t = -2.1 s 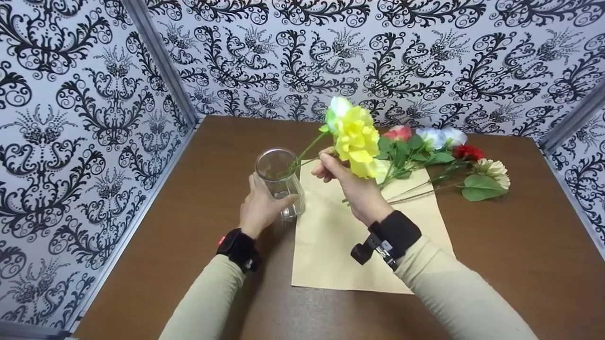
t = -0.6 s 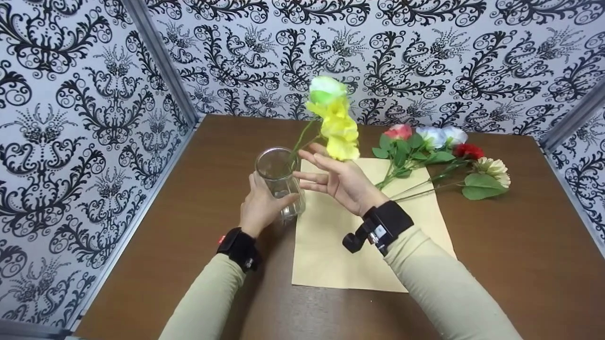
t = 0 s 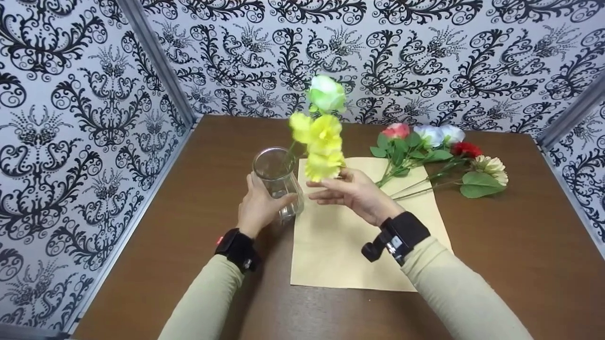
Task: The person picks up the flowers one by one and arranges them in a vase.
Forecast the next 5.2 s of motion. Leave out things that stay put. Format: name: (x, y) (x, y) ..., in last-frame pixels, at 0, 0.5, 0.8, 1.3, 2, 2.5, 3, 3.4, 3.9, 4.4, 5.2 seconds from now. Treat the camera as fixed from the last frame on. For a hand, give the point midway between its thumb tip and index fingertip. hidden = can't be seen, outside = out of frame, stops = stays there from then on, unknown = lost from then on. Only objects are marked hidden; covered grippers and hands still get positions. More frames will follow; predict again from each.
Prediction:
cream artificial sunflower: (483, 175) (483, 175) (483, 175) (483, 175) (483, 175) (483, 175) (488, 180) (490, 186) (491, 189) (497, 194) (499, 200)
right hand: (322, 178) (347, 186) (377, 186) (413, 197) (435, 203) (433, 201) (432, 203) (433, 206) (434, 210) (435, 213) (437, 215)

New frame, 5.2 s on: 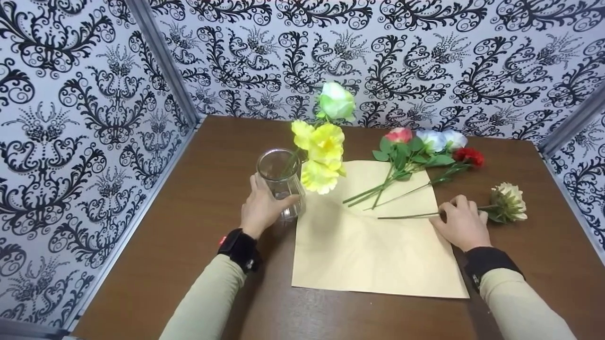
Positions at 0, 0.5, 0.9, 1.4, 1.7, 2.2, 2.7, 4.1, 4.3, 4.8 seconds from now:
cream artificial sunflower: (502, 205) (502, 204) (505, 206) (518, 221) (522, 226) (526, 226) (531, 222) (551, 189) (552, 184) (543, 168)
right hand: (438, 219) (453, 207) (460, 211) (470, 217) (475, 223) (479, 232) (479, 227) (495, 197) (491, 189) (477, 175)

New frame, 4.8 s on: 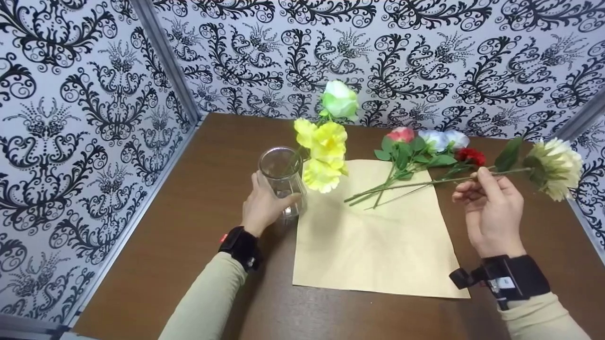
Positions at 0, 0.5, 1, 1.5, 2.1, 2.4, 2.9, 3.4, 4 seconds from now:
cream artificial sunflower: (546, 169) (534, 160) (505, 159) (498, 154) (465, 131) (439, 127) (407, 116) (376, 135) (353, 142)
right hand: (480, 176) (453, 170) (424, 172) (414, 158) (392, 141) (374, 147) (351, 147) (329, 165) (317, 168)

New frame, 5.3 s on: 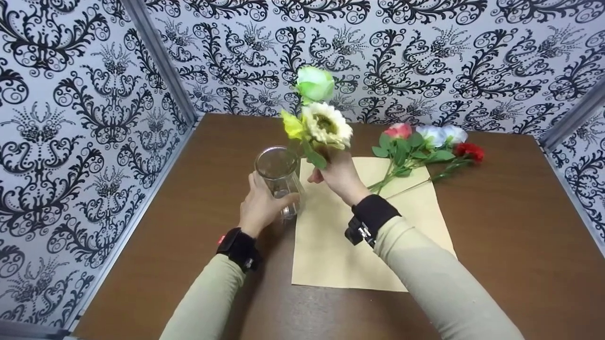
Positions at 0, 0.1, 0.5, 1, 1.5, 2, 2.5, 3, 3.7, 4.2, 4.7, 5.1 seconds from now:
red artificial carnation: (466, 153) (466, 153) (466, 153) (466, 153) (466, 153) (466, 153) (466, 153) (466, 153) (466, 153) (472, 159) (475, 163) (477, 166)
right hand: (310, 160) (312, 160) (323, 160) (345, 167) (373, 171) (386, 177) (397, 184) (409, 189) (413, 193) (417, 200) (420, 204) (422, 206)

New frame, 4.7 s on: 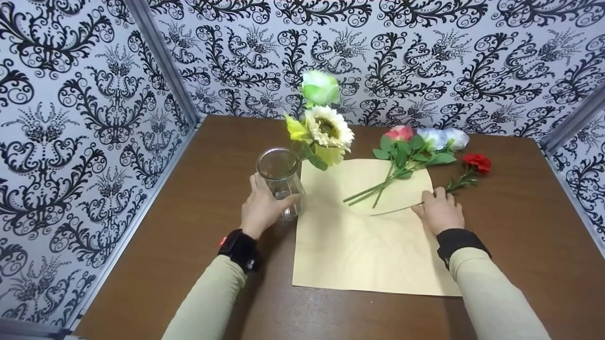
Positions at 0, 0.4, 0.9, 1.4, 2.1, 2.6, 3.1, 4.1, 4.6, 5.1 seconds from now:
red artificial carnation: (475, 165) (477, 168) (487, 172) (494, 183) (476, 170) (475, 170) (486, 177) (498, 172) (519, 158) (551, 159)
right hand: (420, 207) (423, 209) (429, 205) (430, 208) (449, 209) (455, 215) (455, 222) (463, 211) (469, 195) (473, 185)

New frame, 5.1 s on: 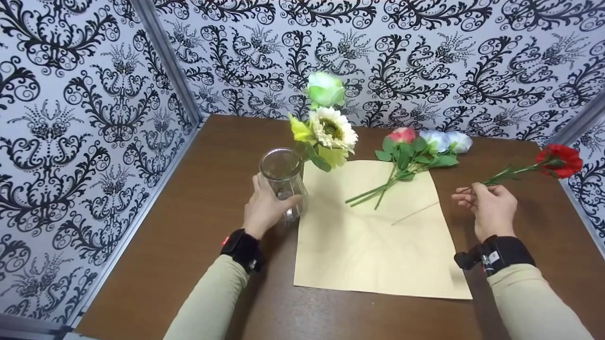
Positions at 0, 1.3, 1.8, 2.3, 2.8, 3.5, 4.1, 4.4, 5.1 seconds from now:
red artificial carnation: (554, 162) (542, 131) (535, 130) (532, 132) (518, 133) (472, 137) (434, 132) (420, 133) (394, 145)
right hand: (475, 187) (438, 162) (423, 159) (410, 157) (389, 153) (352, 164) (334, 169) (327, 171) (312, 173)

